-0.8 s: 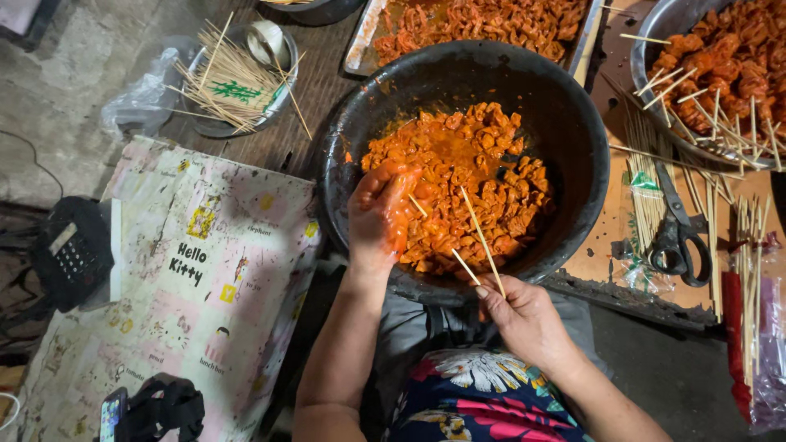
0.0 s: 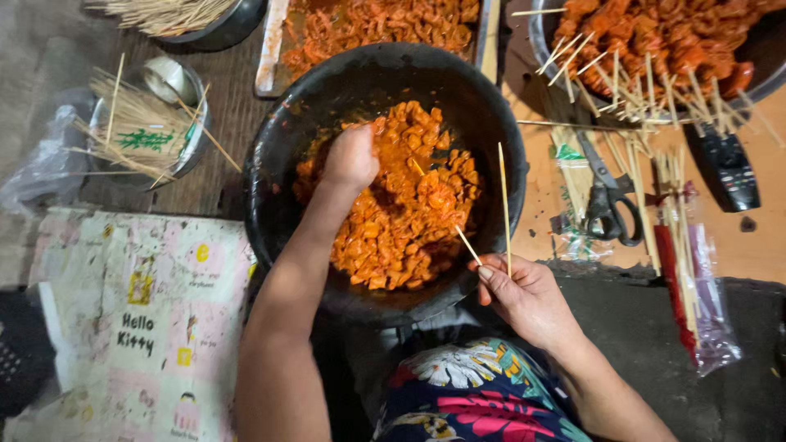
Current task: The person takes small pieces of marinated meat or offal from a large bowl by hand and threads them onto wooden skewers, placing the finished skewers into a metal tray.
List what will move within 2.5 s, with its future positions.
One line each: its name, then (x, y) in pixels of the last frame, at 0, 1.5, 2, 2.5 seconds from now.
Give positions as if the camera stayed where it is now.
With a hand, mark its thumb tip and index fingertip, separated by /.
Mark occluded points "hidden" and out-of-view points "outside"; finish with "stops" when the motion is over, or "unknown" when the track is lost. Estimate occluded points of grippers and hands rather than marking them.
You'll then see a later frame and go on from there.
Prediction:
wooden skewer threaded with meat: (446, 211) (403, 234) (398, 240) (394, 232)
bare wooden skewer: (505, 209) (451, 225) (447, 232) (440, 221)
piece of orange marinated meat: (362, 129) (339, 179) (349, 192) (337, 204)
left hand: (368, 145)/(371, 135) (346, 185)/(344, 168) (344, 196)/(344, 181) (323, 215)/(330, 183)
right hand: (485, 273)/(473, 274) (444, 283)/(438, 292) (437, 289)/(428, 293) (434, 283)/(424, 284)

